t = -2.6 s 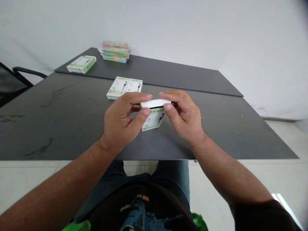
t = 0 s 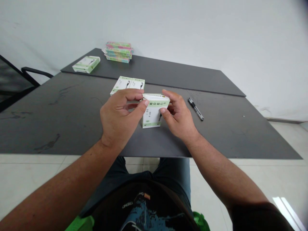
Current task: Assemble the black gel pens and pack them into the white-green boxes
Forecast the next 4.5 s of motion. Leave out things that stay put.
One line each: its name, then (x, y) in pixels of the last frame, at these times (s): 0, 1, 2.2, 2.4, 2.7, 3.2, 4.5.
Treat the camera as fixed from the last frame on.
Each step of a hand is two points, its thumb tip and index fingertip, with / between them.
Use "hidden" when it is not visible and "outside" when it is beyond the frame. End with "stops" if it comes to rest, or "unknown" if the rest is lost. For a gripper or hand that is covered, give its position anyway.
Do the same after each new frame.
white-green pen box: (154, 111) (154, 112) (109, 75) (90, 74) (104, 86) (109, 89) hidden
white-green pen box: (87, 64) (87, 64) (87, 64) (87, 64) (87, 64) (87, 64) (113, 65)
left hand: (146, 100)/(144, 97) (146, 99)/(143, 97) (109, 84)/(108, 75) (90, 72)/(88, 71) (104, 83)/(102, 85) (104, 84)/(101, 88) (126, 90)/(122, 68)
right hand: (161, 110)/(161, 93) (161, 111)/(160, 95) (170, 108)/(180, 91) (172, 107)/(181, 91) (167, 113)/(172, 96) (164, 118)/(167, 100) (187, 104)/(188, 95)

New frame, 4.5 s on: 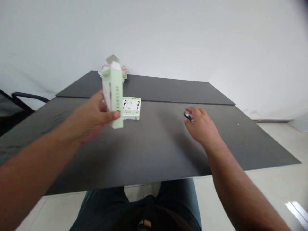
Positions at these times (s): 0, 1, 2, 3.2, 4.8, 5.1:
white-green pen box: (113, 95) (153, 119) stops
bunch of black gel pens: (191, 119) hidden (160, 111) (160, 113) hidden hidden
left hand: (126, 115)/(120, 93) (151, 129)/(152, 116) (154, 131)/(153, 118) (155, 131)/(155, 116) (147, 119)/(147, 106) (146, 118)/(150, 105)

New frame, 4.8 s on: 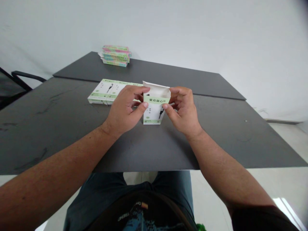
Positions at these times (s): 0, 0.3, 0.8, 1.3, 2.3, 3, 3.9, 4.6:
left hand: (147, 106)/(147, 91) (146, 104)/(151, 89) (146, 102)/(152, 90) (149, 103)/(150, 94) (151, 98)/(151, 96) (152, 96)/(150, 96) (152, 100)/(151, 99) (148, 109)/(147, 94)
right hand: (162, 106)/(170, 92) (163, 106)/(170, 92) (165, 104)/(164, 96) (164, 103)/(160, 93) (163, 99)/(161, 97) (165, 97)/(162, 97) (166, 101)/(162, 98) (164, 107)/(162, 99)

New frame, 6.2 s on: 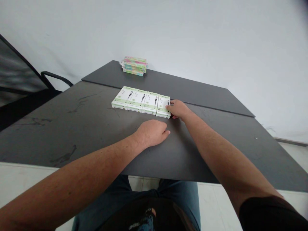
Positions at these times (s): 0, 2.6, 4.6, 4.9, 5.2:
right hand: (165, 107)/(165, 106) (217, 128)/(214, 123) (214, 128)/(209, 124) unknown

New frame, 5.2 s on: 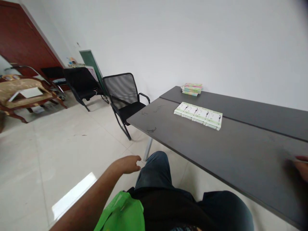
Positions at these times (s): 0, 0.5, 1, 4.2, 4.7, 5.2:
left hand: (144, 162)/(143, 156) (149, 151)/(148, 149) (162, 136)/(162, 132) unknown

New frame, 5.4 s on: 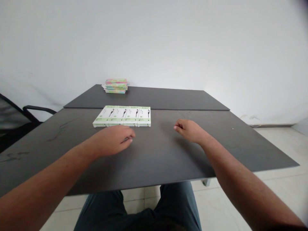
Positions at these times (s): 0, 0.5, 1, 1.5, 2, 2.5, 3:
left hand: (129, 139)/(131, 140) (137, 136)/(136, 138) stops
right hand: (175, 127)/(175, 130) (167, 121)/(167, 121) (168, 121)/(167, 121) (167, 122)/(165, 121) stops

